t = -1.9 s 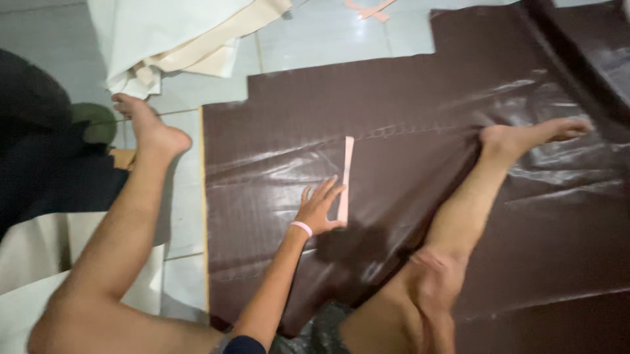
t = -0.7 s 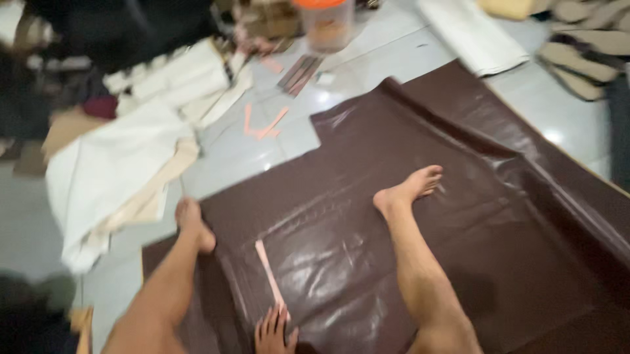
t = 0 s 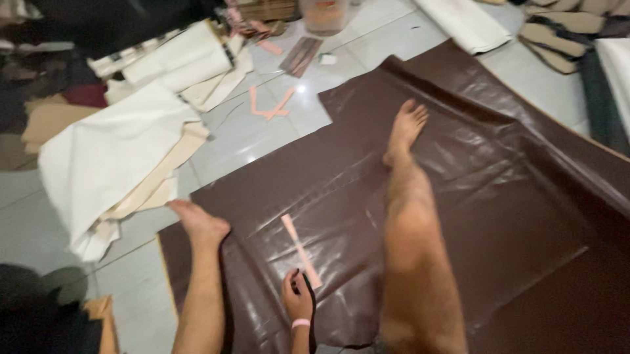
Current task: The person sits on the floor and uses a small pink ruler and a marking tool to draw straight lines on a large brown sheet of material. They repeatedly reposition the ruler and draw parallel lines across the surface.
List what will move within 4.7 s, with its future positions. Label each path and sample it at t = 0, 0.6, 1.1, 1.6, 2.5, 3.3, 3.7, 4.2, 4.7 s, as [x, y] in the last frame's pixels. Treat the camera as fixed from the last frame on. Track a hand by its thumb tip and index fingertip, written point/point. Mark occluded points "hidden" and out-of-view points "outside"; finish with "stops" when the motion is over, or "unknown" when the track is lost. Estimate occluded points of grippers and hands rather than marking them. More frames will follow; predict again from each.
pink ruler strip: [301, 251] [289, 248] [279, 254] [278, 252] [281, 246] [287, 249] [278, 246] [275, 252] [275, 252]
thin marking pen: hidden [327, 245] [326, 252] [325, 250] [309, 234] [271, 253] [261, 210] [294, 295] [272, 246]
left hand: [301, 274]/[296, 269] [274, 270]/[257, 255] [286, 281]/[266, 245] [284, 281]/[269, 245] [303, 274]/[293, 243] [299, 268]/[303, 244] [284, 262]/[271, 238] [282, 287]/[264, 252] [282, 288]/[264, 252]
right hand: [415, 112]/[421, 103] [298, 282]/[291, 247] [292, 288]/[286, 260] [293, 292]/[284, 260] [295, 252]/[297, 229] [275, 254]/[269, 255] [265, 210]/[259, 209] [306, 297]/[295, 299] [284, 249]/[273, 248]

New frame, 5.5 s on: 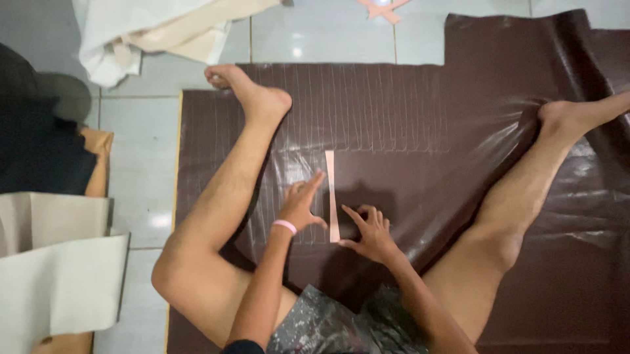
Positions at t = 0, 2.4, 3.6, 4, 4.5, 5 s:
thin marking pen: [385, 222] [329, 206] [343, 232] [342, 181] [396, 213] [395, 210]
left hand: [328, 232]/[325, 174] [364, 215]/[357, 198] [330, 226]/[327, 167] [328, 229]/[329, 170] [339, 225]/[341, 170] [341, 222]/[338, 175]
right hand: [343, 242]/[345, 208] [335, 212]/[327, 208] [357, 235]/[345, 231] [350, 185]/[342, 179] [350, 236]/[351, 201] [348, 233]/[348, 199]

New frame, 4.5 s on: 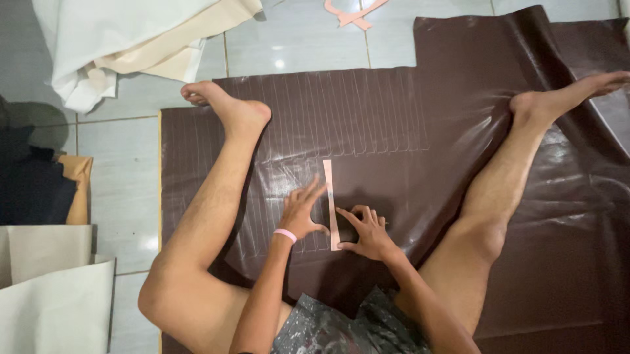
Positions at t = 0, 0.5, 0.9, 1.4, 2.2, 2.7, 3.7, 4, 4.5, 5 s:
pink ruler strip: [332, 205] [331, 203] [330, 203] [326, 191] [333, 201] [332, 207] [328, 205] [328, 206] [342, 211] [341, 206]
thin marking pen: [385, 223] [384, 220] [384, 220] [368, 189] [335, 176] [338, 193] [339, 250] [343, 210] [369, 219] [395, 222]
left hand: [330, 239]/[329, 183] [332, 234]/[326, 188] [332, 236]/[327, 188] [336, 211]/[334, 197] [335, 231]/[348, 202] [334, 248]/[327, 192] [331, 245]/[322, 203] [330, 247]/[323, 203] [343, 251]/[341, 201] [342, 239]/[335, 189]
right hand: [342, 249]/[341, 213] [340, 245]/[337, 211] [338, 245]/[336, 211] [356, 192]/[357, 182] [338, 181]/[331, 180] [347, 201]/[335, 189] [353, 256]/[342, 253] [355, 217]/[343, 210] [361, 226]/[361, 212] [351, 250]/[348, 213]

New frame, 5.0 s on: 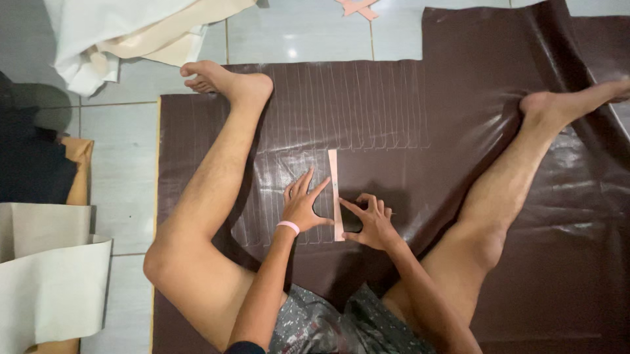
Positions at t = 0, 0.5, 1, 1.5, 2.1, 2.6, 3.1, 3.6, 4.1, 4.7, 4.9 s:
pink ruler strip: [336, 196] [334, 193] [334, 193] [334, 189] [335, 191] [333, 194] [336, 203] [336, 206] [336, 218] [356, 215] [355, 210]
thin marking pen: [389, 212] [390, 210] [389, 210] [329, 221] [330, 221] [335, 153] [349, 255] [353, 213] [369, 205] [392, 236] [394, 236]
left hand: [335, 229]/[330, 179] [334, 227]/[330, 177] [333, 228]/[329, 182] [359, 235]/[361, 195] [356, 238]/[359, 197] [344, 239]/[342, 193] [335, 236]/[330, 189] [337, 238]/[332, 185] [335, 228]/[342, 206] [366, 212]/[359, 209] [359, 212]/[353, 206]
right hand: [345, 240]/[342, 203] [343, 238]/[341, 201] [343, 234]/[345, 195] [332, 225]/[332, 228] [339, 222]/[335, 226] [340, 155]/[335, 152] [355, 259]/[345, 250] [360, 216]/[352, 212] [380, 200]/[371, 197] [386, 240]/[387, 227] [381, 254]/[382, 230]

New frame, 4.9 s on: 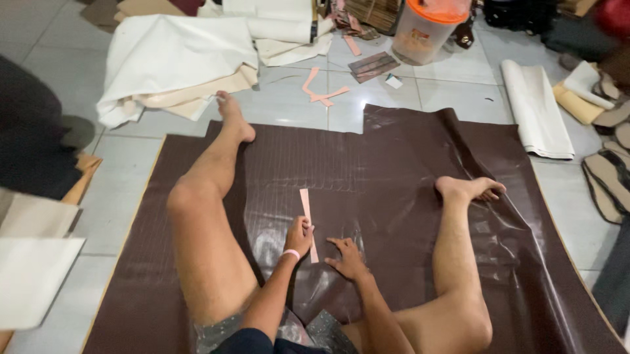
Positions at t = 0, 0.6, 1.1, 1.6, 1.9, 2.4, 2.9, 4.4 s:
thin marking pen: [340, 245] [346, 244] [350, 243] [350, 239] [351, 241] [302, 234] [308, 193] [314, 221]
left hand: [313, 227]/[308, 222] [303, 238]/[296, 210] [305, 243]/[303, 205] [306, 241]/[304, 203] [305, 248]/[301, 207] [330, 241]/[327, 221] [327, 248]/[325, 219] [306, 246]/[304, 199]
right hand: [329, 263]/[330, 241] [321, 263]/[320, 236] [310, 256]/[314, 232] [310, 256]/[313, 232] [311, 259]/[315, 233] [305, 239]/[304, 240] [311, 198]/[306, 197] [325, 227]/[315, 221]

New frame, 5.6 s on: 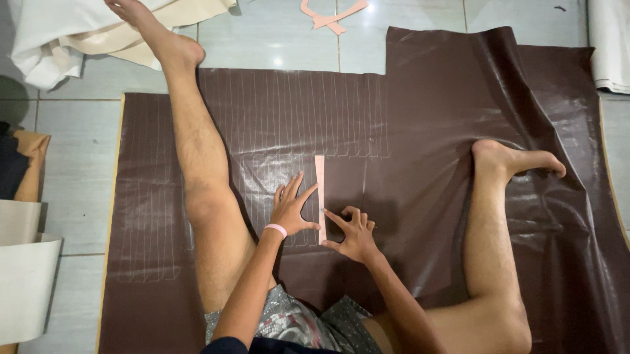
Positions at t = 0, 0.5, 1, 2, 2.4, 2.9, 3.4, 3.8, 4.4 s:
pink ruler strip: [321, 200] [321, 201] [321, 196] [326, 196] [326, 199] [326, 200] [325, 208] [336, 201] [332, 197]
thin marking pen: [372, 225] [373, 226] [316, 223] [338, 157] [336, 246] [332, 207] [362, 208] [386, 226] [383, 223]
left hand: [321, 233]/[318, 185] [321, 237]/[317, 186] [348, 217]/[344, 198] [323, 221]/[326, 188] [325, 234]/[323, 188] [325, 236]/[322, 191] [330, 243]/[324, 187] [333, 226]/[322, 179] [330, 230]/[329, 184]
right hand: [322, 248]/[327, 215] [322, 249]/[328, 216] [325, 227]/[320, 231] [341, 158]/[334, 155] [349, 256]/[337, 252] [347, 216]/[337, 208] [352, 213]/[347, 209] [341, 247]/[342, 213] [336, 245]/[338, 212]

